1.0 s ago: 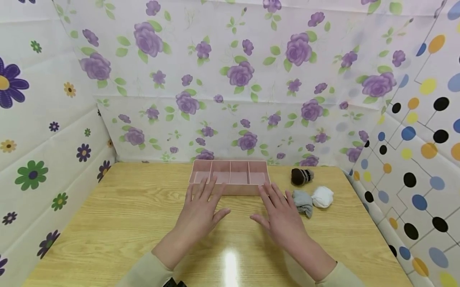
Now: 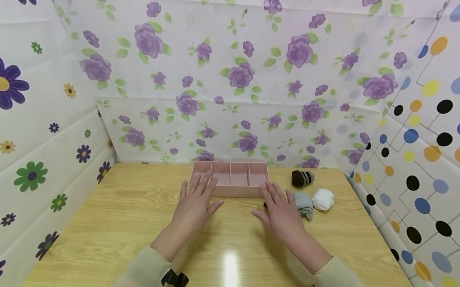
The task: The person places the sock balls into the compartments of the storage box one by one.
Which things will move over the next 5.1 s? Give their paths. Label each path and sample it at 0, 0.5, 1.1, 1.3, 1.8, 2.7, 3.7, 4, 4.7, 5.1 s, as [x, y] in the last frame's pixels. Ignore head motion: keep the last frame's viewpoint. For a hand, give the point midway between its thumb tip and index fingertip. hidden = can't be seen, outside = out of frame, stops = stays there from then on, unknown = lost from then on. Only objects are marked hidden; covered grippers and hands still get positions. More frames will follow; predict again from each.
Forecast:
pink storage box with four compartments: [230, 179] [230, 179] [230, 179] [230, 179] [230, 179] [230, 179] [226, 184] [225, 187] stops
left hand: [218, 187] [215, 184] [213, 179] [212, 178] [208, 174] [201, 172] [196, 178] [194, 180] stops
right hand: [254, 195] [254, 192] [253, 190] [254, 189] [253, 188] [250, 189] [246, 199] [245, 203] [248, 202] [263, 193]

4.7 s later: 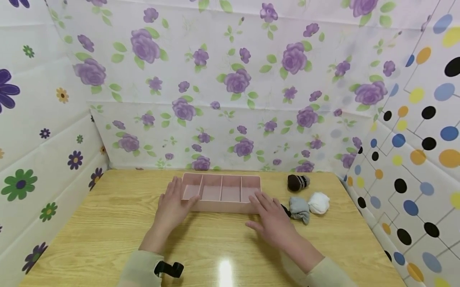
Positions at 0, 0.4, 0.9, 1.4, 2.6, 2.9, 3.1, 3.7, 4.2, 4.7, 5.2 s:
black sock ball: [284, 211] [284, 211] [284, 211] [284, 211] [277, 212] [276, 213] [276, 211] [279, 202] [274, 194] [266, 188] [259, 186]
right hand: [246, 207] [261, 197] [273, 199] [276, 205] [271, 209] [272, 210] [272, 209] [274, 200] [269, 193] [262, 186] [256, 185]

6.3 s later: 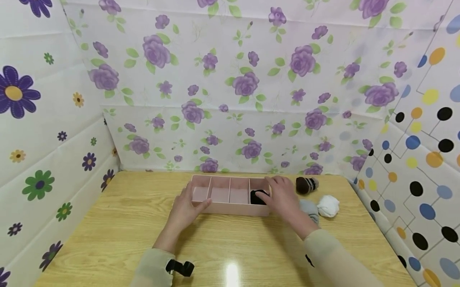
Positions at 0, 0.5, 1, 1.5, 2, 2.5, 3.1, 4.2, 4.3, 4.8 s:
brown striped sock ball: [306, 186] [306, 186] [306, 186] [306, 186] [306, 186] [305, 183] [303, 182] [286, 172] [283, 171] [271, 171]
right hand: [258, 184] [274, 180] [289, 176] [298, 176] [302, 178] [301, 179] [301, 183] [283, 170] [280, 169] [269, 169]

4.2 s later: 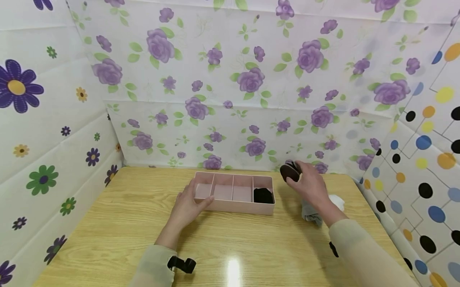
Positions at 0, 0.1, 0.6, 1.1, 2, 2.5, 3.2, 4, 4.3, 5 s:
brown striped sock ball: [291, 171] [288, 170] [276, 170] [265, 172] [251, 179] [244, 183] [242, 193] stops
right hand: [287, 169] [284, 168] [273, 168] [264, 168] [248, 175] [243, 178] [258, 179] [288, 188] [297, 191] [304, 201]

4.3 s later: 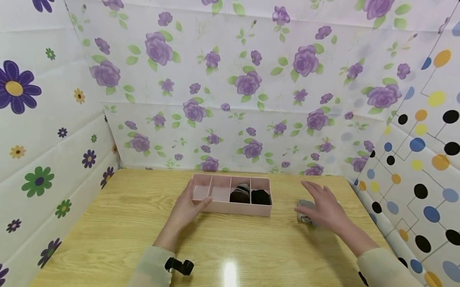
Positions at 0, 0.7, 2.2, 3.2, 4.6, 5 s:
grey sock ball: [305, 211] [305, 211] [306, 211] [296, 198] [250, 188] [240, 185]
right hand: [294, 193] [301, 203] [300, 210] [291, 196] [246, 186] [236, 184]

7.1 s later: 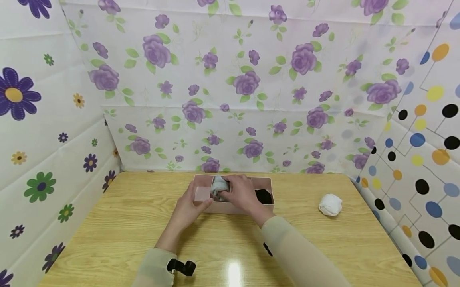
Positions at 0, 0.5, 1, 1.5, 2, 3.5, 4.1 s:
right hand: [218, 184] [219, 183] [227, 182] [241, 184] [257, 185] [301, 188] [313, 190]

